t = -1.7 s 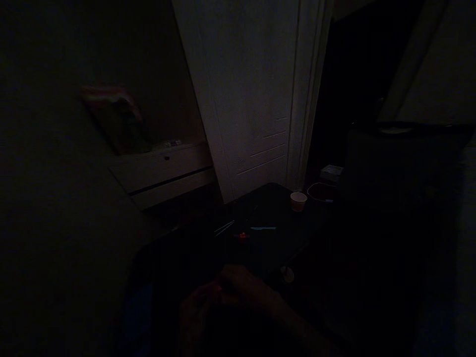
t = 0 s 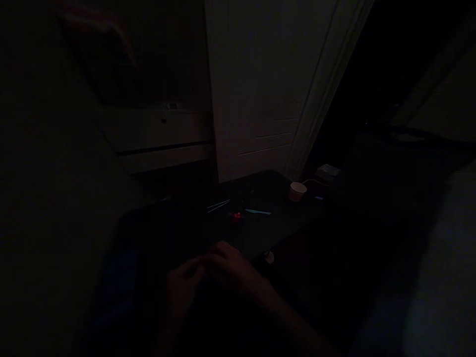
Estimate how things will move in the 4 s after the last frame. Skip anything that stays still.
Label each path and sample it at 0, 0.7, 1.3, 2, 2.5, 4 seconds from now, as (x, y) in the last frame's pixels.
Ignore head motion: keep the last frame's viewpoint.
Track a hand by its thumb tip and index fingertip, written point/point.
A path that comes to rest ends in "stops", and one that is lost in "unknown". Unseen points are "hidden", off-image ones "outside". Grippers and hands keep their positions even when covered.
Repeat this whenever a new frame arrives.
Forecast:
right hand: (207, 269)/(198, 261) (210, 266)/(206, 262) (207, 264)/(202, 259) (206, 269)/(205, 267) (206, 259)/(207, 260) (205, 265)/(200, 264)

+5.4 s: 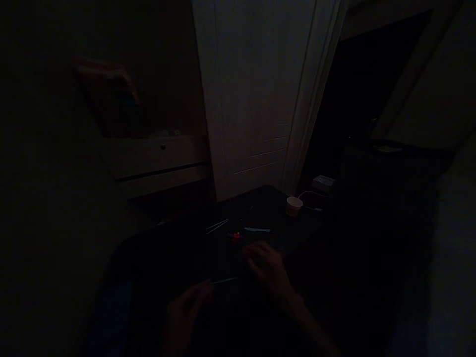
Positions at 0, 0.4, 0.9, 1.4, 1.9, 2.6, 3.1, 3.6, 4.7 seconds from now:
small red-orange craft piece: (245, 250) (257, 232) (269, 214) (213, 277) (207, 295) (217, 294) (218, 300) (219, 301) (219, 310)
left hand: (211, 286)/(211, 283) (210, 284)/(211, 285) (211, 286)/(212, 286) (204, 291)/(207, 282) (206, 297)/(205, 295) (211, 300)/(216, 295) (212, 301)/(211, 301) (211, 326)/(211, 305) (215, 310)/(213, 305)
right hand: (248, 255)/(244, 251) (275, 217)/(277, 212) (266, 213)/(266, 209) (211, 278)/(211, 277) (205, 297)/(208, 298) (213, 297)/(215, 297) (211, 295)/(216, 301) (218, 293)/(219, 299) (217, 310)/(221, 309)

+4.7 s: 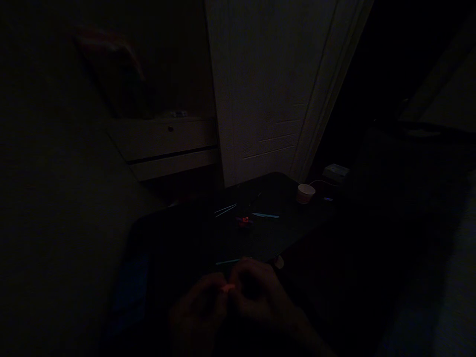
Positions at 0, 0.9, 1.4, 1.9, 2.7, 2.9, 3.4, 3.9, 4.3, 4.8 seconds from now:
small red-orange craft piece: (228, 288) (228, 287) (229, 273) (226, 284) (225, 277) (224, 278) (225, 276) (234, 283) (236, 284) (233, 291)
left hand: (224, 288)/(223, 283) (227, 292)/(224, 285) (224, 279)/(224, 272) (221, 281)/(221, 278) (225, 287)/(226, 276) (222, 285)/(222, 279) (222, 279)/(218, 278) (231, 283)/(227, 286) (230, 285)/(227, 288) (231, 291)/(228, 289)
right hand: (227, 288)/(231, 287) (232, 284)/(232, 292) (236, 279)/(230, 277) (222, 291)/(226, 278) (232, 289)/(223, 284) (231, 286)/(224, 270) (229, 285)/(224, 285) (230, 289)/(232, 281) (232, 287)/(235, 287) (233, 288)/(233, 292)

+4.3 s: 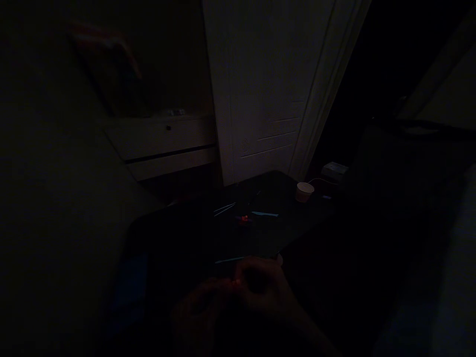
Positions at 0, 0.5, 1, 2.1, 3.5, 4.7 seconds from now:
small red-orange craft piece: (236, 283) (232, 290) (230, 288) (223, 291) (230, 289) (280, 207)
left hand: (229, 284)/(226, 286) (230, 289)/(227, 287) (226, 287)/(222, 285) (221, 290)/(223, 290) (226, 289)/(228, 289) (216, 267)/(208, 254)
right hand: (231, 285)/(234, 285) (232, 287)/(232, 290) (228, 283)/(229, 285) (221, 295)/(225, 289) (235, 280)/(232, 288) (278, 211)/(276, 211)

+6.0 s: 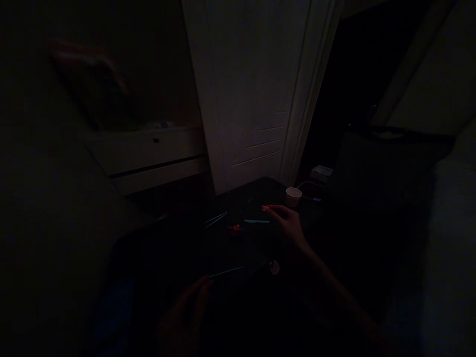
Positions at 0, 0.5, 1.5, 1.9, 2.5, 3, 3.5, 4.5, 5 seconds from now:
small red-orange craft piece: (265, 208) (215, 292) (211, 293) (210, 293) (199, 285) (202, 295) (207, 296) (203, 299) (210, 302)
left hand: (207, 286)/(208, 281) (213, 294)/(211, 294) (206, 307)/(213, 298) (208, 304)/(212, 299) (199, 291)/(197, 287) (202, 297)/(198, 290) (202, 294)/(201, 291) (205, 297)/(204, 300) (206, 301)/(210, 300)
right hand: (264, 209)/(263, 209) (214, 289)/(210, 286) (213, 300)/(210, 292) (211, 299)/(208, 299) (207, 295)/(198, 291) (202, 307)/(198, 300) (204, 302)/(204, 299) (206, 311)/(199, 301) (208, 309)/(208, 306)

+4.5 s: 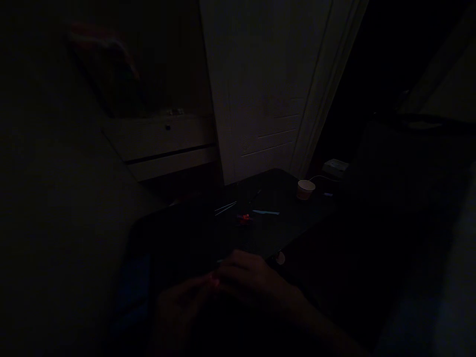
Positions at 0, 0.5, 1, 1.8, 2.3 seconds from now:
small red-orange craft piece: (215, 281) (221, 284) (215, 271) (215, 268) (219, 273)
left hand: (217, 279)/(215, 281) (218, 282)/(221, 282) (216, 277)/(215, 271) (214, 272)/(208, 269) (217, 278)/(216, 274)
right hand: (218, 291)/(211, 282) (219, 290)/(219, 287) (218, 283)/(214, 279) (216, 276)/(215, 269) (220, 280)/(214, 269)

